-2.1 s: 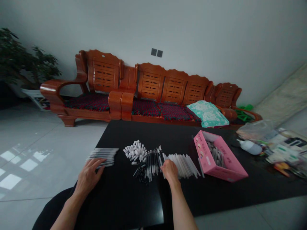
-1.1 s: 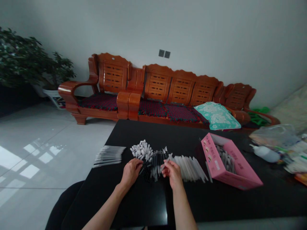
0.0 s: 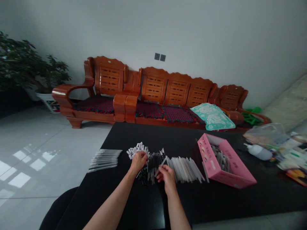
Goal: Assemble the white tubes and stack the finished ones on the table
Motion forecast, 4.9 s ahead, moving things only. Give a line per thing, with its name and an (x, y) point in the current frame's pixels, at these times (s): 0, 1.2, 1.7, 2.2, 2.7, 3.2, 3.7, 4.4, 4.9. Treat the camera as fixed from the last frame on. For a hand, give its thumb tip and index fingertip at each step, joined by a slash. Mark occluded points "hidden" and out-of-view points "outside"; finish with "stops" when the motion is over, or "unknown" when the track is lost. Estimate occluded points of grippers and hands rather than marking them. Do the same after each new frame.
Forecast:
white pen tube: (161, 166) (156, 158) (153, 162) (150, 163) (151, 163) (157, 160) (154, 163) (145, 164) (145, 164)
left hand: (147, 155)/(148, 158) (142, 156)/(146, 160) (135, 152)/(140, 151) (148, 163)/(148, 162) (145, 159)/(145, 158) (138, 180)/(140, 178) (139, 167)/(138, 166) (137, 162)/(138, 160) (136, 161)/(135, 159)
right hand: (159, 166)/(159, 166) (154, 158)/(155, 159) (153, 160)/(154, 162) (152, 160)/(151, 163) (151, 162)/(148, 157) (157, 161)/(155, 158) (153, 163)/(150, 159) (146, 166)/(142, 163) (146, 165)/(142, 162)

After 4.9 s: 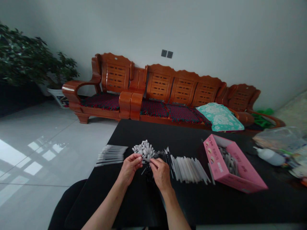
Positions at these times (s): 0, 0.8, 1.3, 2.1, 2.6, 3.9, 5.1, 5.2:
right hand: (152, 163)/(148, 160) (153, 163)/(148, 160) (153, 163)/(149, 161) (153, 163)/(149, 161) (153, 163)/(149, 163) (153, 163)/(150, 163) (153, 163)/(150, 163) (156, 158)/(154, 158)

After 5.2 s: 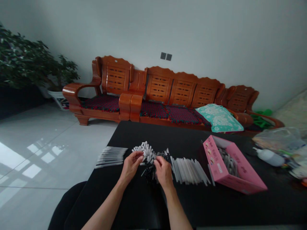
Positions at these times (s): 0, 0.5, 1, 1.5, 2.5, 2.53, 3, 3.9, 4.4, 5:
white pen tube: (155, 160) (165, 160) (163, 158) (159, 158) (156, 160) (156, 160) (156, 159) (155, 159) (151, 159) (125, 162)
small white pen cap: hidden (142, 164) (142, 162) (144, 163) (147, 163) (147, 163) (148, 164) (148, 163) (145, 161) (119, 163)
left hand: (143, 159)/(144, 155) (141, 165)/(143, 165) (143, 165)/(142, 162) (146, 165)/(144, 162) (146, 164)/(147, 161) (146, 164)/(148, 161) (148, 165)/(149, 163) (147, 164)/(147, 162) (145, 162)/(145, 157) (124, 162)/(127, 161)
right hand: (156, 160)/(153, 160) (167, 155)/(167, 157) (164, 155)/(164, 156) (160, 154)/(161, 155) (160, 155)/(160, 156) (160, 155)/(161, 156) (159, 155)/(160, 156) (158, 155)/(158, 156) (158, 155)/(158, 154) (155, 160)/(156, 156)

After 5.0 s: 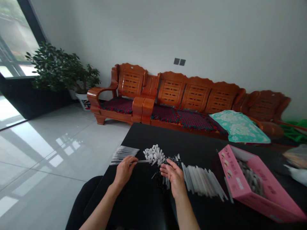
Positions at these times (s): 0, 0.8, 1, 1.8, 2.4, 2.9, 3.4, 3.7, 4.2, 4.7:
white pen tube: (140, 162) (127, 162) stops
white pen tube: hidden (186, 174) (186, 173) (176, 170) (160, 174) (160, 171) (160, 170) (163, 171) (168, 170) (176, 171)
left hand: (136, 162)/(139, 161) (123, 164)/(125, 163) (124, 163)/(125, 162) (146, 161)/(147, 159) (154, 158)/(154, 158) (153, 158)/(153, 158) (156, 158)/(158, 160) (147, 151)/(148, 153) (153, 163)/(152, 163) (153, 168)/(154, 167)
right hand: (167, 164)/(167, 159) (190, 169)/(188, 168) (189, 176)/(186, 178) (177, 172)/(176, 176) (161, 172)/(157, 177) (159, 170)/(159, 178) (159, 166)/(156, 173) (161, 168)/(161, 177) (170, 162)/(164, 164) (176, 164)/(174, 166)

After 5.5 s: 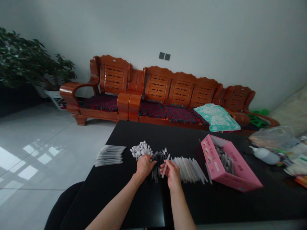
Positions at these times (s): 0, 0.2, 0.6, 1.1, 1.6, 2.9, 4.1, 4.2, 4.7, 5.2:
white pen tube: (166, 165) (167, 166) (166, 166) (166, 155) (166, 154) (151, 162) (160, 161) (160, 161) (162, 160) (163, 161)
thin black ink refill: hidden (154, 165) (151, 162) (144, 172) (151, 163) (143, 166) hidden hidden hidden hidden
left hand: (155, 161)/(152, 160) (156, 160)/(153, 159) (153, 155)/(153, 157) (151, 162)/(149, 165) (150, 165)/(148, 168) (136, 148)/(144, 149) (142, 166)/(143, 164) (141, 164)/(142, 162) (145, 166)/(147, 165) (149, 167)/(149, 168)
right hand: (166, 159)/(165, 161) (167, 160)/(165, 162) (167, 160)/(165, 161) (169, 152)/(168, 153) (169, 151)/(168, 152) (151, 158)/(150, 161) (162, 157)/(162, 160) (162, 158)/(162, 160) (164, 158)/(163, 159) (165, 159)/(164, 161)

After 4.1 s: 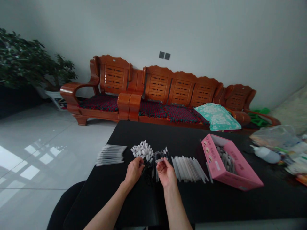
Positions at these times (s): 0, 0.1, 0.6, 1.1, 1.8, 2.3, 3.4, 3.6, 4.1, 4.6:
left hand: (143, 165)/(144, 164) (142, 163)/(142, 162) (146, 166)/(148, 164) (150, 166)/(150, 167) (146, 161)/(147, 159) (146, 162)/(147, 160) (147, 161)/(146, 163) stops

